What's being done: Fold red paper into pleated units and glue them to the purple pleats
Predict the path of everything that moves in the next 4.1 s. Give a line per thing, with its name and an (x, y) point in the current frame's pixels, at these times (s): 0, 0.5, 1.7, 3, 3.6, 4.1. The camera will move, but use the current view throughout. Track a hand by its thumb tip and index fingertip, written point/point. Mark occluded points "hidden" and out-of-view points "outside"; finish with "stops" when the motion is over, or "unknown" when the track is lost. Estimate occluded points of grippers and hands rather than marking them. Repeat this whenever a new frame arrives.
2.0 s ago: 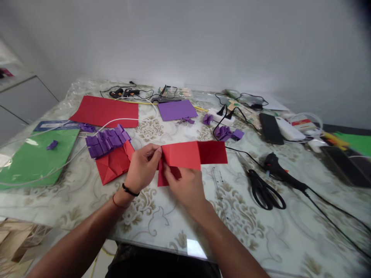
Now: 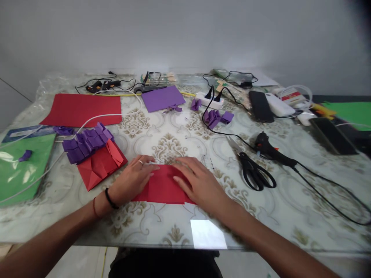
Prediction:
creased red paper sheet: (164, 185) (166, 187) (177, 187) (165, 187) (157, 187) (157, 188)
left hand: (150, 172)/(159, 170) (150, 188)/(169, 177) (161, 190)/(178, 177) (161, 195)/(185, 189) (164, 194)/(175, 178) (167, 196)/(175, 177)
right hand: (175, 176)/(169, 165) (174, 186)/(167, 172) (190, 190)/(185, 181) (209, 204)/(201, 201) (190, 193)/(175, 182) (186, 181)/(171, 169)

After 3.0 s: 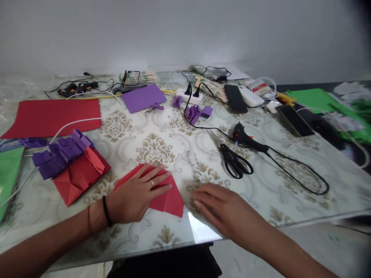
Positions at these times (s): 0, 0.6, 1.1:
creased red paper sheet: (152, 190) (143, 191) (144, 192)
left hand: (149, 199)/(171, 189) (152, 197)/(161, 179) (155, 199)/(162, 178)
right hand: (195, 200)/(187, 198) (177, 192)/(161, 183) (172, 180)/(157, 170)

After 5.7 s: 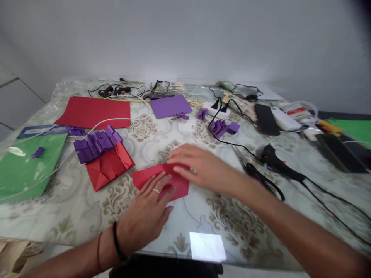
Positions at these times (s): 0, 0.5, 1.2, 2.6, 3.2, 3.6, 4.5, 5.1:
creased red paper sheet: (162, 182) (168, 181) (169, 193) (180, 193) (176, 193) (179, 192) (175, 192) (175, 207)
clear plastic ruler: hidden (216, 177) (216, 177) (204, 173) (190, 171) (198, 178) (193, 176) (231, 185)
left hand: (170, 206)/(177, 190) (164, 194)/(172, 173) (168, 227)/(173, 200) (174, 206)/(183, 188) (175, 207)/(188, 191) (176, 207)/(190, 189) (175, 206)/(190, 195) (170, 196)/(180, 183)
right hand: (172, 173)/(166, 166) (179, 186)/(170, 170) (190, 236)/(181, 205) (221, 184)/(199, 168) (195, 182)/(180, 171) (211, 191)/(190, 178) (198, 189)/(183, 175) (245, 200)/(221, 184)

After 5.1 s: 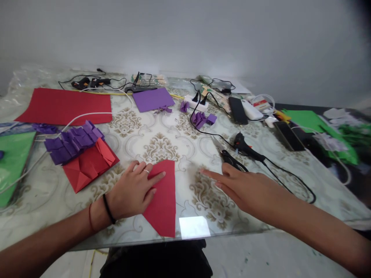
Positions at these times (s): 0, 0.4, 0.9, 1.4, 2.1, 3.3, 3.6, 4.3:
creased red paper sheet: (161, 198) (160, 183) (157, 183) (159, 186) (159, 183) (161, 183) (161, 183) (160, 176)
clear plastic ruler: (209, 171) (168, 201) (162, 203) (187, 210) (168, 195) (172, 170) (179, 165) (172, 178)
left hand: (155, 188)/(165, 175) (156, 183)/(155, 165) (148, 207)/(167, 180) (148, 206)/(171, 188) (156, 207)/(166, 175) (151, 201)/(157, 194) (150, 205)/(157, 192) (154, 203)/(153, 180)
right hand: (220, 182)/(201, 171) (185, 212)/(160, 207) (179, 213)/(155, 207) (206, 222)/(177, 211) (175, 202)/(165, 203) (178, 175)/(166, 177) (184, 166)/(171, 167) (182, 184)/(164, 180)

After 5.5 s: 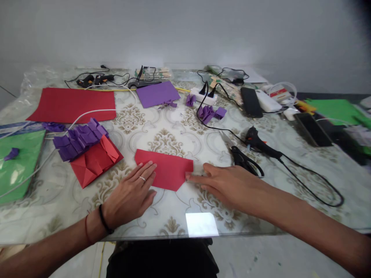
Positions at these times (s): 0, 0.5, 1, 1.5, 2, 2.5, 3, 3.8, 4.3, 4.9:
creased red paper sheet: (163, 169) (162, 168) (165, 168) (171, 188) (171, 191) (171, 189) (171, 187) (172, 192) (177, 182) (170, 186)
clear plastic ruler: (197, 176) (182, 171) (192, 147) (176, 171) (165, 168) (168, 161) (202, 152) (212, 150) stops
left hand: (155, 191)/(160, 174) (172, 211)/(183, 188) (172, 211)/(180, 189) (155, 191)/(162, 184) (162, 193)/(155, 180) (162, 194)/(165, 182) (163, 203)/(165, 184) (158, 171)/(165, 161) (155, 176)/(170, 162) (157, 174)/(163, 166)
right hand: (204, 183)/(187, 178) (188, 176)/(181, 184) (195, 148)/(190, 152) (181, 175)/(170, 179) (170, 169)/(166, 179) (172, 166)/(169, 169) (209, 156)/(196, 154) (174, 162)/(170, 165) (180, 169)/(176, 165) (180, 162)/(177, 167)

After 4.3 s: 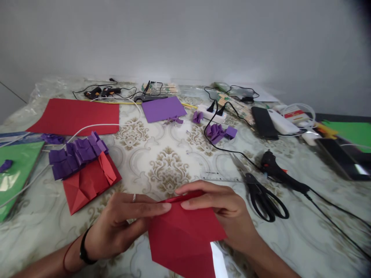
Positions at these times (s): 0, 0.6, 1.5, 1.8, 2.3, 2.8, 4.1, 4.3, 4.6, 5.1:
creased red paper sheet: (183, 235) (173, 234) (166, 237) (165, 245) (160, 243) (161, 254) (172, 243) (165, 217) (163, 198) (166, 188)
left hand: (154, 217)/(175, 205) (158, 212)/(166, 202) (159, 202)/(162, 216) (165, 210)/(167, 220) (155, 200)/(154, 213) (163, 215)/(161, 227) (167, 211)/(167, 195) (150, 185)/(145, 180) (144, 181)/(145, 172) (157, 210)/(162, 192)
right hand: (187, 210)/(183, 208) (187, 200)/(182, 204) (171, 204)/(170, 211) (167, 210)/(167, 216) (178, 205)/(180, 212) (167, 218)/(168, 221) (168, 198)/(166, 204) (184, 191)/(169, 176) (171, 237)/(159, 216) (176, 215)/(174, 215)

